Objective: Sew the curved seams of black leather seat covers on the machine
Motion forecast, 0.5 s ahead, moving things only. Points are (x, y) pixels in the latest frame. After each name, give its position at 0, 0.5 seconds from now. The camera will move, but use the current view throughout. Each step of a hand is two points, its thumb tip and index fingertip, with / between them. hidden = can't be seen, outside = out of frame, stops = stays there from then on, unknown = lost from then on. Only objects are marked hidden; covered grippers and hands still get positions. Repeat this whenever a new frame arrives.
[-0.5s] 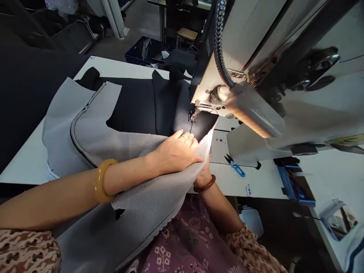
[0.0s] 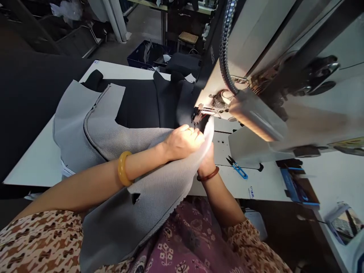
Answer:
black leather seat cover with grey backing: (151, 136) (142, 146)
left hand: (200, 141)/(196, 142) (164, 127)/(166, 128)

